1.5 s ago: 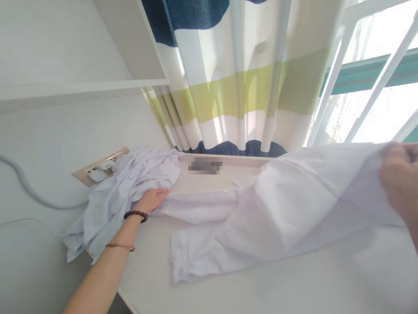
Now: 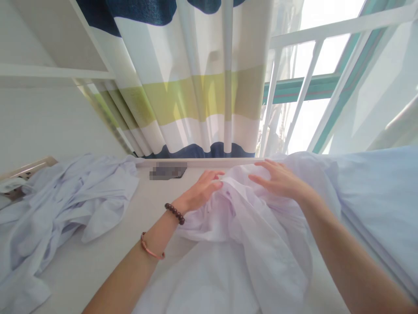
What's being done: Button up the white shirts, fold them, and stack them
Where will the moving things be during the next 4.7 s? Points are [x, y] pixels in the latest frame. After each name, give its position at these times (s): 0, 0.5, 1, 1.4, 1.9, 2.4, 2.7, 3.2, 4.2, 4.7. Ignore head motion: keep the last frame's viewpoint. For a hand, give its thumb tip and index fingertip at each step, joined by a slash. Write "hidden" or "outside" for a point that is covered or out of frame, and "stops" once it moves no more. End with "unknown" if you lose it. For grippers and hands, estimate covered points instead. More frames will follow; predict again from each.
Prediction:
white shirt: [242, 222] [248, 220] [237, 223] [225, 218] [219, 224] [225, 227] [227, 219] [238, 216] [237, 210] [226, 217]
left hand: [220, 185]/[226, 178] [234, 190]/[232, 193] [222, 185]/[225, 185] [208, 181]/[208, 183] unknown
right hand: [250, 178]/[252, 171] [252, 176]/[253, 182] [247, 173]/[244, 177] [260, 167]/[265, 162] [232, 180]/[227, 184] [233, 192]/[232, 187] [253, 176]/[252, 171] [270, 169]/[268, 170] [296, 162]/[293, 168] [245, 186]/[243, 182]

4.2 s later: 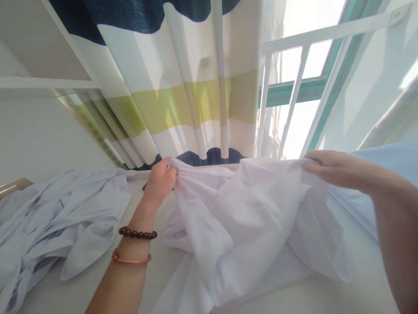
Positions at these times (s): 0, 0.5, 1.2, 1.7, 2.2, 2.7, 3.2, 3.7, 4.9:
white shirt: [245, 225] [234, 235] [223, 213] [222, 210] [229, 239] [231, 245] [226, 235] [227, 218] [239, 222]
left hand: [176, 171]/[178, 173] [197, 177]/[187, 179] [159, 155]/[164, 159] [150, 159]/[150, 153] [168, 173]/[171, 169] [166, 167]/[169, 169] [161, 159]/[157, 165] [138, 151]/[135, 149] [168, 167]/[157, 159]
right hand: [301, 167]/[299, 173] [251, 196]/[247, 191] [242, 186]/[233, 164] [261, 175]/[270, 177] [264, 191]/[272, 200] [255, 210]/[251, 207] [252, 189]/[253, 188] [288, 179]/[287, 168] [297, 142]/[302, 136]

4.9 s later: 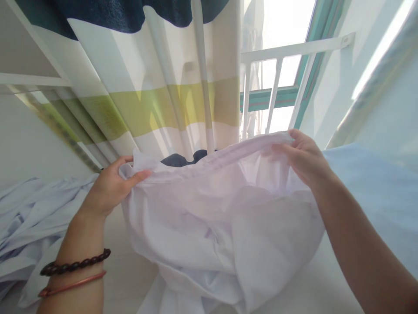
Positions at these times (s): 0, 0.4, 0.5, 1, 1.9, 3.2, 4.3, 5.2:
white shirt: [222, 222] [227, 225] [229, 229] [228, 227] [240, 229] [246, 233] [254, 241] [249, 223]
left hand: [150, 171]/[139, 164] [152, 171]/[137, 154] [156, 179]/[153, 169] [142, 166]/[141, 165] [218, 211]/[208, 193] [206, 219]/[198, 199] [209, 211]/[199, 226] [178, 173]/[175, 163]

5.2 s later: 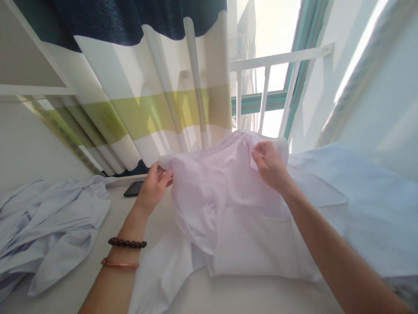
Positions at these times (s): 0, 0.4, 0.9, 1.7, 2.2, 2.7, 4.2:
white shirt: [235, 214] [238, 221] [235, 220] [229, 233] [236, 230] [235, 235] [230, 236]
left hand: [174, 173]/[171, 164] [192, 221]/[187, 220] [188, 222]/[185, 225] [185, 200]/[190, 198] [213, 252]/[219, 235] [217, 220]/[217, 204] [220, 219]/[230, 212]

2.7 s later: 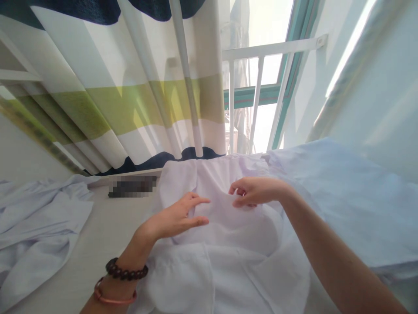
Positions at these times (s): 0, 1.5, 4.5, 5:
white shirt: [225, 235] [221, 237] [218, 240] [215, 243]
left hand: [207, 220]/[209, 202] [211, 218]/[222, 210] unknown
right hand: [237, 204]/[230, 197] [245, 190]/[232, 176] [263, 170]/[252, 167] [245, 186]/[243, 180]

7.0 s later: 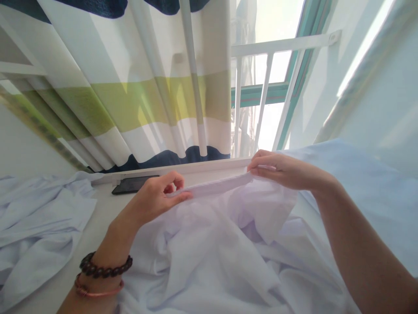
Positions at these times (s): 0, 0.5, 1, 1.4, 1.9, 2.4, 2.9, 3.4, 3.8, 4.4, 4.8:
white shirt: [222, 246] [220, 246] [220, 232] [221, 229] [223, 229] [221, 228] [217, 217] [217, 217] [224, 222] [229, 227] [220, 233]
left hand: [190, 194]/[177, 191] [164, 182]/[160, 183] [172, 167]/[166, 167] [198, 171]/[196, 162] [204, 179]/[195, 166] [199, 170]/[191, 161] [195, 167]/[193, 162] [195, 167]/[192, 162] [206, 165]/[202, 158] [228, 209]/[229, 194] [223, 189]/[227, 185]
right hand: [253, 171]/[249, 177] [262, 179]/[264, 183] [260, 149]/[258, 151] [234, 165]/[237, 155] [233, 172]/[237, 159] [233, 163]/[232, 156] [235, 156]/[231, 158] [241, 163]/[235, 154] [260, 180]/[265, 174] [282, 206]/[275, 196] [239, 236]/[233, 225]

